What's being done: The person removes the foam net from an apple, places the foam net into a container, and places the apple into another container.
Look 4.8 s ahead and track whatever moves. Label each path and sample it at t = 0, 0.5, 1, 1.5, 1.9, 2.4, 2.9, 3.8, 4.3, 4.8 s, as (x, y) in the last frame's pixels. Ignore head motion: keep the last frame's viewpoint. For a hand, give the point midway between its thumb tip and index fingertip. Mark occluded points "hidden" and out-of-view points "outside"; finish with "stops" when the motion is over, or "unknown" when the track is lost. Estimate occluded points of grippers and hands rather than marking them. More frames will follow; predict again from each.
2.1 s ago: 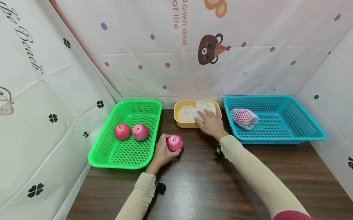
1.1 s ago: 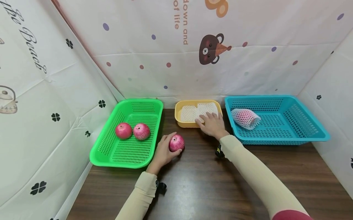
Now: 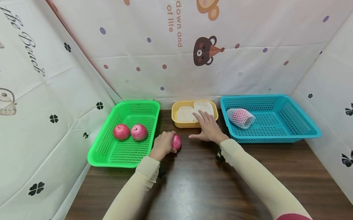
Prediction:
pink-red apple: (174, 142) (174, 143) (174, 139) (173, 134) (167, 126) (158, 119) (145, 113) (131, 112) (130, 112) (128, 113)
left hand: (177, 144) (177, 144) (176, 140) (176, 133) (171, 128) (161, 119) (147, 113) (132, 112) (130, 113) (128, 113)
right hand: (193, 125) (191, 130) (188, 133) (187, 133) (184, 132) (178, 134) (170, 137) (156, 136) (150, 137) (149, 138)

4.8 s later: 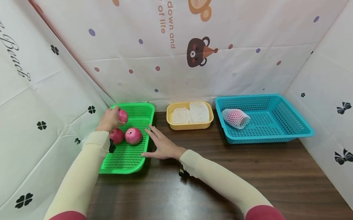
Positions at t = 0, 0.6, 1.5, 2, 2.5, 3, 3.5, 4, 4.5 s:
pink-red apple: (121, 117) (122, 118) (123, 119) (124, 120) (126, 122) (127, 122) (127, 123) (123, 124) (123, 124)
left hand: (121, 116) (122, 116) (127, 115) (128, 116) (127, 120) (128, 120) (128, 120) (126, 115) (129, 105)

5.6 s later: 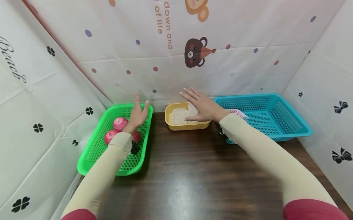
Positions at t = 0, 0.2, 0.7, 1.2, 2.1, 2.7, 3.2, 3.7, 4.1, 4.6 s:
left hand: (142, 96) (147, 95) (158, 95) (169, 98) (184, 105) (196, 113) (205, 119) (213, 125) (222, 128) (227, 129)

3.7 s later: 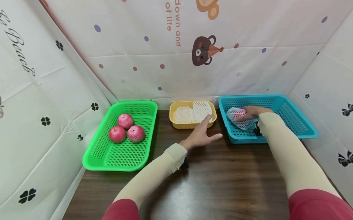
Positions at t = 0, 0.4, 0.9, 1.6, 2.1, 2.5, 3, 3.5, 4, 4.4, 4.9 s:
left hand: (219, 125) (227, 127) (233, 129) stops

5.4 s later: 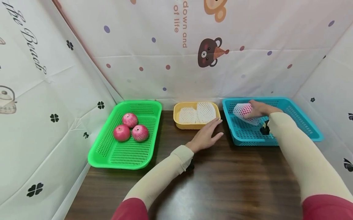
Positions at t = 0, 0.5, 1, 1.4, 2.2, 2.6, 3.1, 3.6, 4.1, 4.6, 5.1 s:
pink-red apple: (247, 111) (248, 108) (245, 106) (243, 105) (235, 106) (229, 109) (220, 113) (213, 118) (206, 124) (200, 129) (194, 133)
white foam net sleeve: (245, 112) (245, 109) (242, 107) (240, 106) (232, 107) (226, 110) (217, 113) (210, 118) (203, 124) (198, 129) (191, 133)
left hand: (224, 127) (216, 124) (209, 121) (204, 120) (190, 121) (187, 121) (184, 122) (181, 122) (180, 124) (179, 125) (176, 128)
right hand: (249, 110) (249, 107) (246, 106) (244, 105) (235, 105) (228, 109) (220, 113) (213, 118) (206, 124) (200, 129) (194, 133)

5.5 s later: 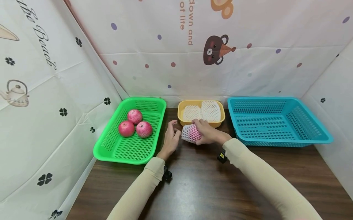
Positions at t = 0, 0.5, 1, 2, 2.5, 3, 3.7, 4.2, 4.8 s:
white foam net sleeve: (192, 133) (190, 136) (189, 136) (190, 135) (191, 135) (192, 134) (195, 135) (198, 135) (201, 136)
left hand: (179, 126) (178, 126) (178, 126) (177, 129) (177, 135) (181, 134) (184, 131) (191, 132) (195, 134)
right hand: (194, 134) (192, 136) (191, 136) (193, 134) (197, 133) (200, 133) (205, 132) (208, 134) (211, 135)

